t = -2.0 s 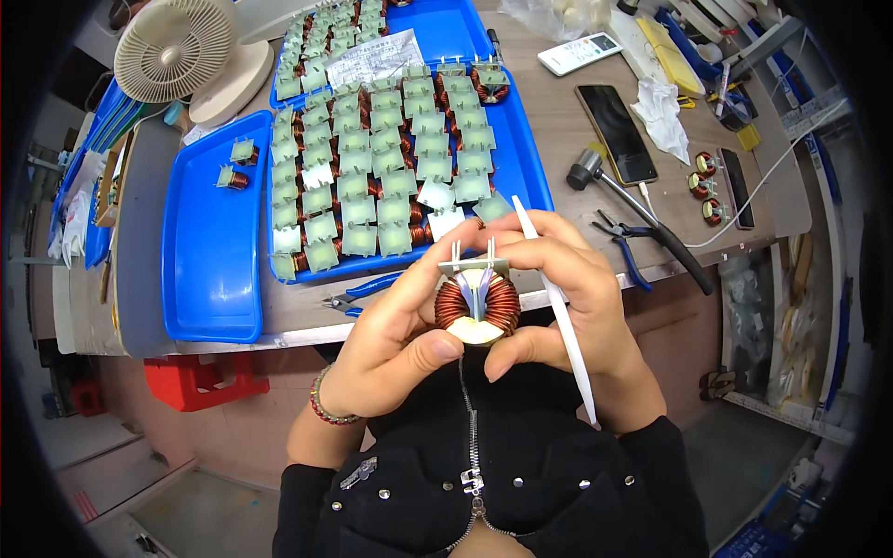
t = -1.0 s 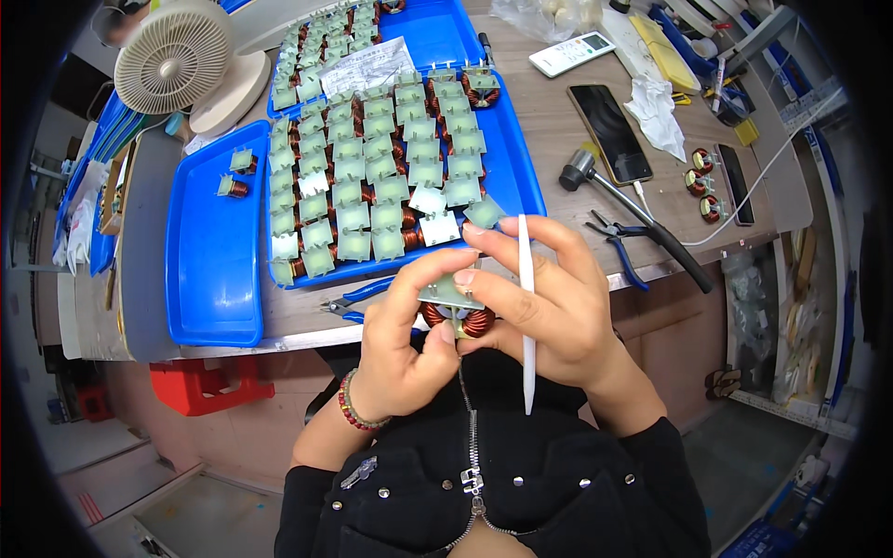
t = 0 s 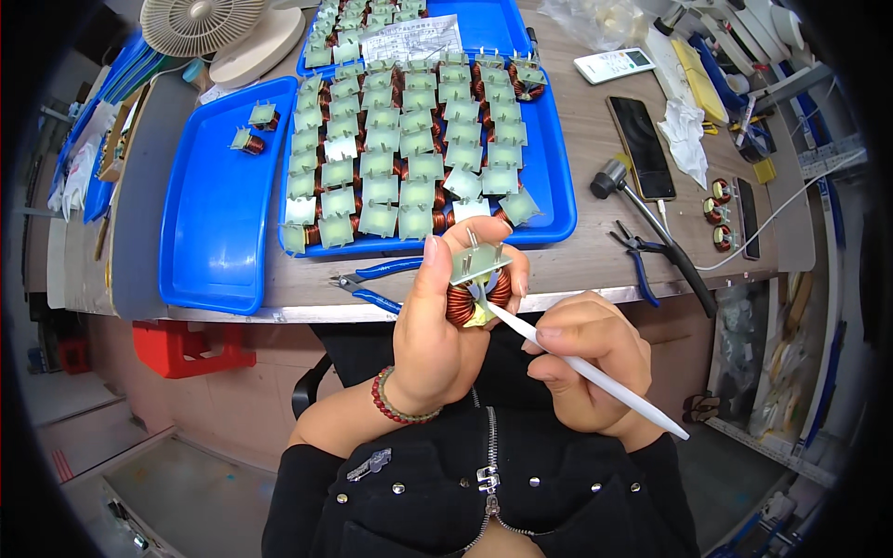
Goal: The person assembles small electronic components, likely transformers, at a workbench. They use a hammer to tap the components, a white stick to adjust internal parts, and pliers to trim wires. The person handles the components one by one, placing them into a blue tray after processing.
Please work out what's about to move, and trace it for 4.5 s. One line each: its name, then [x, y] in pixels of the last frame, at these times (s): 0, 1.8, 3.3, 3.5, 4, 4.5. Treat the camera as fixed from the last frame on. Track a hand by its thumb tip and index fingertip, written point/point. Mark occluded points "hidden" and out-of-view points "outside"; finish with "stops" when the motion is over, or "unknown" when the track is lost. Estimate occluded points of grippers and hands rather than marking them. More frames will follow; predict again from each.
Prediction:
copper coil inductor with green base: [479, 286] [541, 278] [566, 292] [566, 290] hidden hidden
white plastic stick: [583, 367] [620, 273] [589, 263] stops
black-handled mallet: [653, 227] [653, 227] [653, 227] [658, 222] [737, 252] [762, 327]
left hand: [416, 235]/[505, 228] [541, 301]/[546, 257] [588, 276]/[591, 264] [584, 271]/[589, 259] [580, 269]/[577, 264] [579, 267]/[576, 263]
right hand: [512, 371]/[544, 338] [589, 281]/[598, 273] [583, 269]/[585, 247] [651, 211]/[663, 200] [733, 270]/[724, 237] [739, 339]/[757, 297]

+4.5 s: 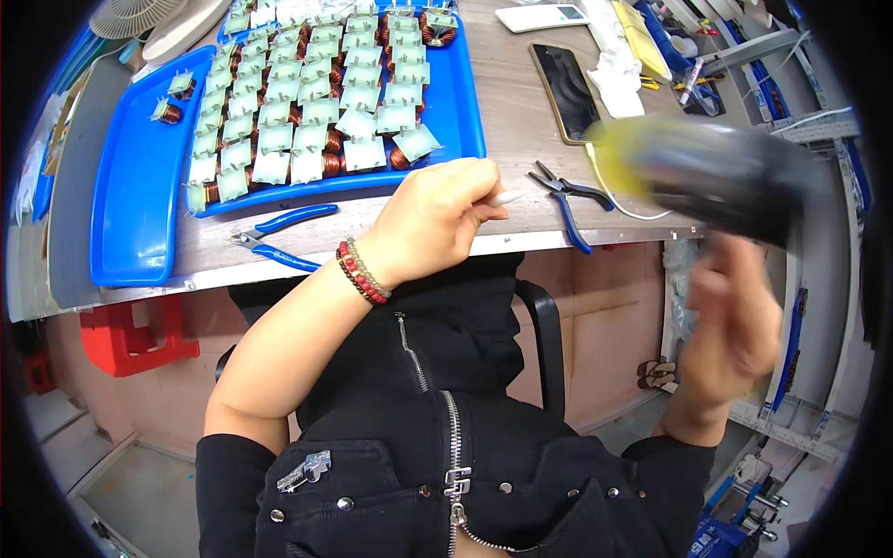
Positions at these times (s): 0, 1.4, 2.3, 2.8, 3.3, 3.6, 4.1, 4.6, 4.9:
copper coil inductor with green base: hidden hidden [449, 227] [438, 221] [375, 209] [396, 228] [401, 207] [419, 203] [422, 202]
white plastic stick: [502, 198] [481, 199] [494, 222] [550, 218] [701, 218] [505, 227] [490, 225] [513, 250] [509, 245]
black-handled mallet: [719, 251] [616, 189] [585, 188] stops
left hand: [490, 205]/[484, 199] [472, 206]/[470, 206] [451, 248]/[454, 201] [445, 247]/[435, 182] [324, 205]/[378, 133] [325, 229]/[397, 118] [407, 248]/[397, 135] [370, 230]/[396, 128] [372, 221]/[384, 117]
right hand: [691, 267]/[707, 208] [602, 177]/[606, 147] [479, 217]/[492, 200] [536, 218]/[546, 210] [732, 236]/[687, 191] [412, 300]/[436, 180] [407, 260]/[428, 175] [412, 254]/[442, 184] [415, 249]/[444, 182]

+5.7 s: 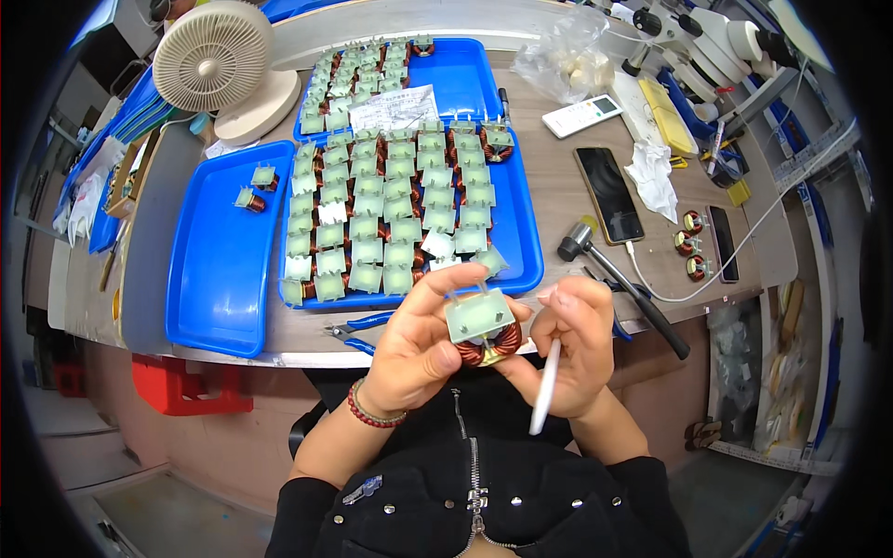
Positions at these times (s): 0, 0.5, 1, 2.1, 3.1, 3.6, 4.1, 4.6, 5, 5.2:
copper coil inductor with green base: [483, 328] [489, 335] [482, 320] [497, 337] [504, 340] [498, 351] [484, 337] [460, 312] [470, 320] [468, 326]
white plastic stick: [547, 377] [551, 372] [545, 338] [557, 350] [566, 353] [560, 360] [539, 344] [611, 394] [566, 399] [559, 407]
left hand: [452, 356]/[478, 258] [443, 354]/[473, 260] [468, 331]/[482, 250] [480, 355]/[507, 302] [493, 360]/[515, 303] [495, 368]/[509, 294] [436, 299]/[502, 284] [413, 278]/[476, 270] [415, 287]/[488, 275] [419, 296]/[485, 282]
right hand: [492, 353]/[545, 298] [493, 364]/[515, 306] [485, 358]/[505, 287] [504, 369]/[517, 312] [507, 368]/[524, 314] [505, 376]/[518, 323] [488, 376]/[505, 314] [597, 439]/[556, 362] [491, 382]/[515, 362] [486, 378]/[514, 365]

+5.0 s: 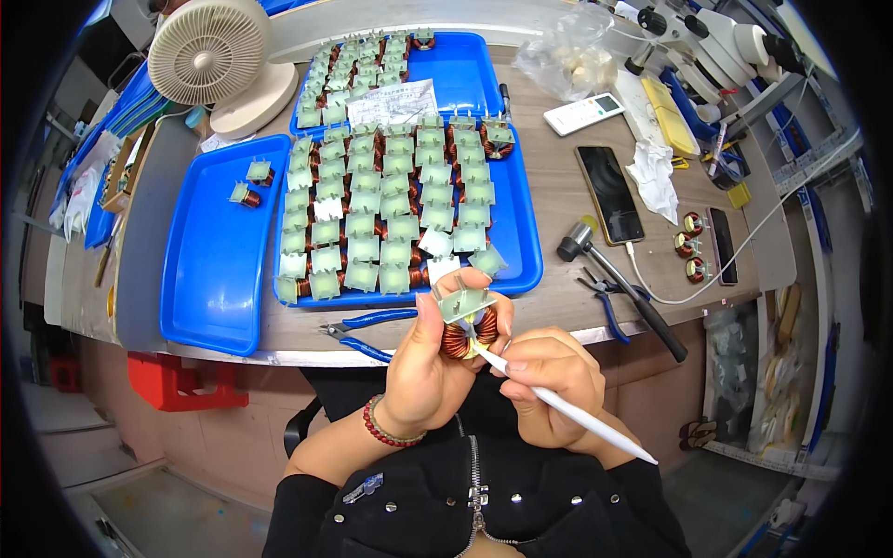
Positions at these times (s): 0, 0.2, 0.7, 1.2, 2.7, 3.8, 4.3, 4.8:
copper coil inductor with green base: [467, 324] [465, 330] [460, 330] [468, 342] [497, 325] [499, 355] [493, 340] [518, 181]
white plastic stick: [564, 405] [557, 413] [568, 430] [547, 437] [542, 343] [556, 365] [546, 363] [544, 197]
left hand: [412, 290]/[486, 278] [416, 298]/[483, 285] [407, 289]/[477, 285] [412, 306]/[490, 299] [485, 353]/[473, 273] [475, 378]/[471, 302] [474, 368]/[470, 303] [436, 341]/[411, 273]
right hand: [488, 386]/[513, 367] [483, 383]/[512, 371] [496, 410]/[532, 389] [473, 394]/[503, 387] [493, 349]/[509, 302] [495, 392]/[515, 316] [489, 386]/[501, 318] [514, 199]/[529, 176]

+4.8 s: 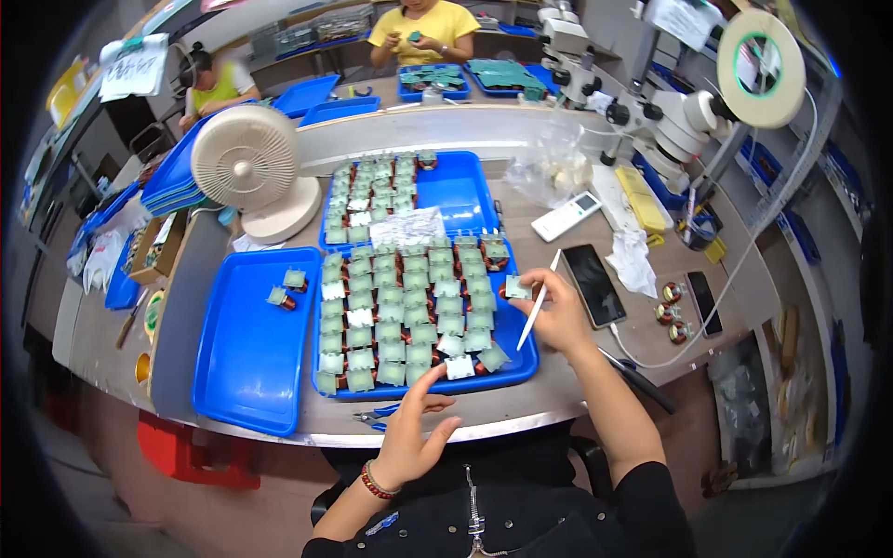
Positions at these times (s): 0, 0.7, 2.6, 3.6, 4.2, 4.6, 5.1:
copper coil inductor with green base: [516, 289] [510, 268] [502, 271] stops
white plastic stick: [539, 300] [525, 281] [495, 402] [558, 424] [526, 429] [530, 410] [533, 428]
copper coil inductor with green base: [282, 297] [282, 297] [454, 382] [441, 393] [452, 402] [454, 382] [447, 390]
left hand: [456, 422]/[435, 369] [301, 303]/[270, 291] [473, 412]/[445, 349] [411, 363]/[453, 348] [426, 385]/[451, 370] [427, 362]/[456, 347] [419, 362]/[454, 352]
right hand: [515, 304]/[525, 284] [526, 274]/[518, 262] [467, 405]/[459, 371] [532, 419]/[522, 400] [469, 424]/[488, 415] [473, 409]/[487, 395] [479, 425]/[500, 413]

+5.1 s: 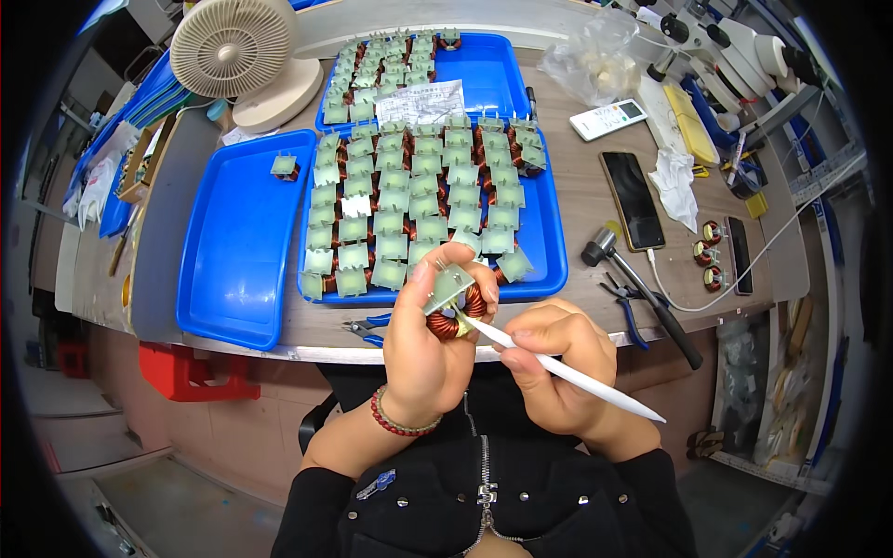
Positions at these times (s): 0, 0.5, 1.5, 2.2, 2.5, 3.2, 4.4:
white plastic stick: [562, 370] [569, 330] [570, 306] [610, 331] [631, 342] [598, 284] [570, 201]
copper coil inductor with green base: [453, 301] [489, 299] [491, 299] [461, 308] [474, 313] [465, 294] [555, 198]
left hand: [418, 263]/[466, 253] [466, 290]/[490, 265] [483, 302]/[492, 258] [424, 305]/[466, 257] [433, 303]/[477, 248] [393, 277]/[457, 264] [389, 292]/[390, 244]
right hand: [492, 358]/[521, 343] [510, 320]/[522, 311] [534, 322]/[542, 308] [591, 343]/[594, 316] [604, 353]/[609, 325] [550, 319]/[551, 279] [554, 212]/[566, 169]

